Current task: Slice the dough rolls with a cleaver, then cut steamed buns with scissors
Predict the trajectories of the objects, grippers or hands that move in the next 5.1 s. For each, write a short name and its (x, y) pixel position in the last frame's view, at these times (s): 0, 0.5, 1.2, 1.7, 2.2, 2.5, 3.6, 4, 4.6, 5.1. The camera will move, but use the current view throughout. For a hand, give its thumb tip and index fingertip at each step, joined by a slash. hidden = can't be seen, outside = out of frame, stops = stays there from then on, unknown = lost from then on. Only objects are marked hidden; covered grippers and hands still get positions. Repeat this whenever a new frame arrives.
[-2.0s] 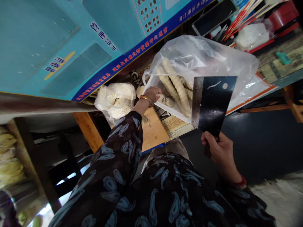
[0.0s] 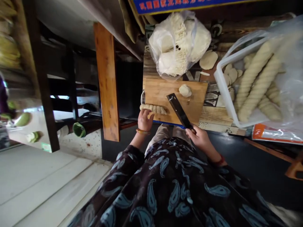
black cleaver: (179, 110) (176, 109) (181, 108) (183, 103) (175, 104) (174, 105) (175, 112) (175, 111) (174, 111) (172, 110)
short twisted dough roll: (153, 109) (155, 107) (164, 108) (164, 107) (161, 112) (161, 113) (158, 116) (157, 116) (156, 116) (154, 115)
left hand: (153, 114)/(153, 112) (157, 110)/(161, 104) (169, 111)/(168, 103) (167, 109)/(169, 103) (166, 113)/(166, 107) (169, 114)/(172, 109) (168, 117)/(173, 117) unknown
right hand: (187, 130)/(186, 126) (181, 127)/(182, 126) (192, 122)/(189, 114) (192, 120)/(191, 116) (189, 115)/(185, 107) (190, 114)/(185, 106) (194, 120)/(190, 113) (193, 119)/(190, 113) (191, 118)/(188, 113) (188, 117)/(185, 111)

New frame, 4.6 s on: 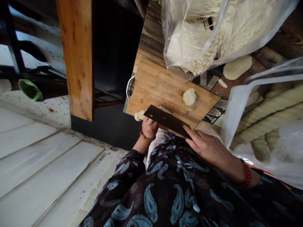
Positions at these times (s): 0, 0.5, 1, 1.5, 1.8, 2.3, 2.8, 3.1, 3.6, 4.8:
black cleaver: (167, 120) (164, 118) (163, 115) (170, 117) (171, 121) (168, 124) (166, 121) (164, 119) (159, 115) (163, 124)
left hand: (157, 121)/(157, 124) (156, 119)/(158, 123) (157, 119)/(160, 119) (158, 118)/(161, 117) (157, 118)/(159, 119) stops
right hand: (186, 140)/(183, 128) (182, 136)/(180, 124) (180, 131)/(177, 120) (186, 131)/(183, 122) (192, 139)/(187, 127) (188, 142)/(184, 130) (184, 139)/(182, 127) (182, 136)/(180, 125) (175, 129)/(175, 120) (183, 143)/(180, 130)

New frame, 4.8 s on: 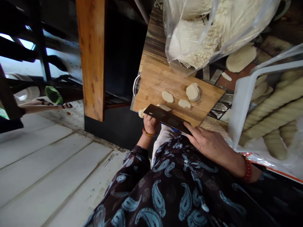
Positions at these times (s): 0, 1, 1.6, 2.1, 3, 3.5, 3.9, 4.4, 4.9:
black cleaver: (167, 118) (165, 116) (163, 112) (160, 109) (164, 117) (164, 116) (163, 115) (161, 113) (159, 112)
right hand: (187, 136)/(184, 124) (184, 133)/(183, 122) (179, 127)/(178, 117) (176, 123)/(175, 115) (184, 135)/(182, 124) (182, 134)/(181, 123) (181, 131)/(179, 121) (177, 129)/(176, 119) (175, 126)/(174, 116)

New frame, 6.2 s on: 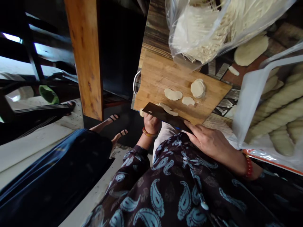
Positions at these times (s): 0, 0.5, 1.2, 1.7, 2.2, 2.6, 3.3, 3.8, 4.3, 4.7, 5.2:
black cleaver: (166, 116) (167, 116) (164, 112) (159, 108) (172, 108) (177, 108) (174, 116) (180, 108) (184, 102) (195, 98) (226, 91)
short twisted dough roll: (143, 113) (142, 112) (142, 110) (142, 110) (151, 110) (153, 110) (146, 112) (162, 109) (158, 110) (154, 112) (154, 112)
thin oval dough slice: hidden hidden hidden hidden hidden hidden hidden hidden (168, 106) (174, 107) (178, 101)
left hand: (159, 115)/(159, 119) (159, 115)/(158, 120) (158, 114)/(161, 116) (157, 113)/(161, 113) (156, 115)/(161, 110) (161, 114)/(164, 110) (160, 115)/(162, 115) (160, 113)/(161, 106) (158, 102)/(168, 94) (182, 106)/(179, 103) (180, 101)/(177, 99)
right hand: (188, 134)/(184, 123) (188, 133)/(184, 122) (182, 128)/(180, 118) (176, 121)/(174, 114) (191, 123)/(188, 117) (197, 127)/(193, 118) (196, 133)/(191, 122) (201, 127)/(193, 119) (207, 127)/(208, 140) (215, 123)/(217, 139) (238, 122)/(239, 140)

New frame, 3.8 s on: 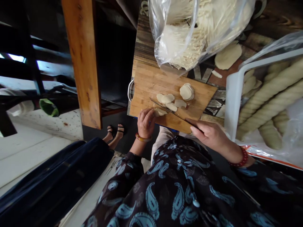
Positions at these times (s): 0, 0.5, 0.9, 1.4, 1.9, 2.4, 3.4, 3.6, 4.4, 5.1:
black cleaver: (171, 112) (173, 105) (183, 101) (208, 93) (211, 94) (174, 116) (162, 120) (163, 119) (162, 119) (159, 116)
short twisted dough roll: (155, 113) (151, 115) (146, 117) (146, 117) (146, 117) (149, 115) (140, 117) stops
thin oval dough slice: hidden (161, 110) (165, 110) (170, 105) (169, 97) (165, 98) stops
left hand: (155, 117)/(155, 111) (150, 107)/(159, 99) (171, 109)/(169, 106) (169, 104)/(167, 103) (166, 96)/(170, 93) (159, 121)/(162, 119) (156, 119)/(155, 123) (156, 119)/(156, 123) (156, 119)/(156, 123) (154, 118)/(157, 120)
right hand: (191, 127)/(185, 121) (195, 127)/(198, 139) (202, 123)/(206, 137) (222, 120)/(225, 137) (225, 124)/(228, 138) (195, 136)/(190, 127) (183, 136)/(181, 125) (184, 136)/(180, 125) (183, 135)/(180, 125) (178, 130)/(175, 122)

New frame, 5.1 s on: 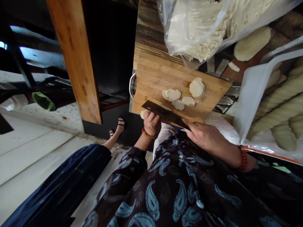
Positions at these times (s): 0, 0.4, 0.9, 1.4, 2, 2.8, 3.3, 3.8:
black cleaver: (164, 114) (162, 112) (158, 109) (167, 118) (184, 106) (210, 99) (224, 91) (178, 118)
short twisted dough roll: (143, 114) (143, 113) (143, 114) (144, 117) (153, 118) stops
thin oval dough slice: hidden hidden (163, 106) (172, 111) (174, 109) (178, 105) (172, 97) (172, 97)
left hand: (159, 117)/(161, 118) (159, 116)/(162, 117) (159, 115)/(160, 118) (160, 117)/(160, 117) (174, 113)/(175, 109) (177, 109)/(177, 108) (165, 91)/(167, 85) (162, 119)/(163, 117)
right hand: (186, 130)/(182, 120) (183, 126)/(179, 118) (179, 123)/(176, 115) (194, 131)/(188, 120) (208, 128)/(212, 143) (228, 124)/(231, 142) (237, 124)/(238, 138) (200, 138)/(194, 127)

